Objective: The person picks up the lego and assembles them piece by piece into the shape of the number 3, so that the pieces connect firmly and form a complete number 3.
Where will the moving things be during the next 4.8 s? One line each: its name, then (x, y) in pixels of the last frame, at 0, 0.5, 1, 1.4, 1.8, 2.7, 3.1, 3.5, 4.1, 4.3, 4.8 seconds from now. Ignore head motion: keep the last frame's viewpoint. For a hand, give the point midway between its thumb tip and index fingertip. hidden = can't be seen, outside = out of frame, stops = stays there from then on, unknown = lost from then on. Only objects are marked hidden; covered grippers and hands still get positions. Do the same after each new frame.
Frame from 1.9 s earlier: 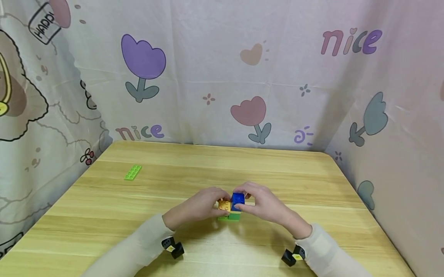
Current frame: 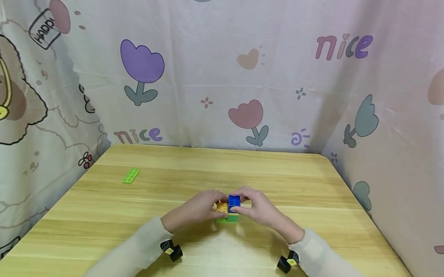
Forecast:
left hand: (224, 212) (223, 212) (223, 211) (219, 205) (210, 193) (173, 166) (156, 163) (141, 167) (128, 171) stops

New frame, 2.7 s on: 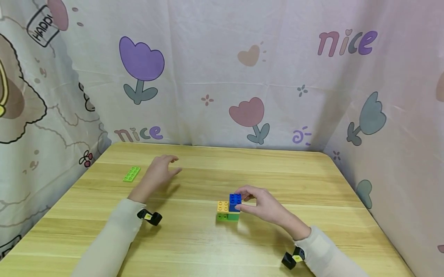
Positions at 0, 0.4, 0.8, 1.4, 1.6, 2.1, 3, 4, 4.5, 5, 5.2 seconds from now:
lime green lego plate: (132, 174) (132, 174) (133, 173) (133, 171) (133, 171) (134, 170) (140, 162) (160, 157) (172, 157) (186, 161) (191, 163)
left hand: (173, 164) (157, 162) (142, 165) (129, 169) (127, 171) (126, 170) (132, 162) (154, 157) (168, 158) (183, 163) (189, 166)

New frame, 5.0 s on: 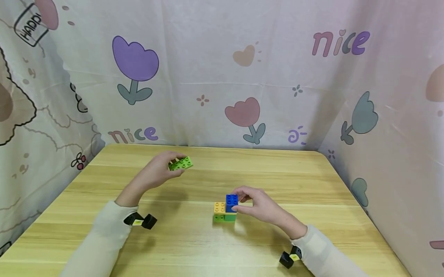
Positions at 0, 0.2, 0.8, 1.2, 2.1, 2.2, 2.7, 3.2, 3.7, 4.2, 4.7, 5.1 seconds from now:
lime green lego plate: (180, 164) (186, 166) (203, 178) (214, 185) (227, 197) stops
left hand: (179, 165) (184, 168) (203, 180) (214, 188) (227, 200) (228, 200) (229, 201) (229, 202) (230, 204) (230, 203) (218, 201) (214, 202)

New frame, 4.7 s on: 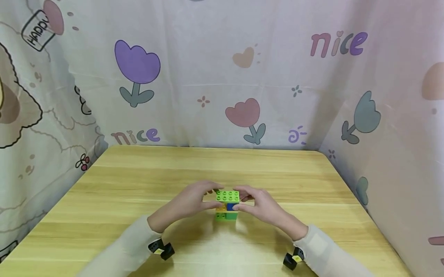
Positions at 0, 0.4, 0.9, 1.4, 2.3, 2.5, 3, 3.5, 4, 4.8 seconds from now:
blue lego brick: (232, 206) (231, 207) (231, 206) (232, 202) (232, 195) (233, 194) (234, 191) (235, 190) (235, 188) (235, 186)
lime green lego plate: (228, 196) (227, 197) (227, 196) (226, 191) (226, 184) (227, 184) (229, 181) stops
yellow and green lego stack: (226, 213) (225, 213) (225, 213) (225, 212) (226, 209) (227, 209) (228, 207) (229, 205) (230, 203) (232, 202)
right hand: (229, 200) (229, 200) (229, 199) (227, 197) (229, 189) (230, 188) (232, 186) stops

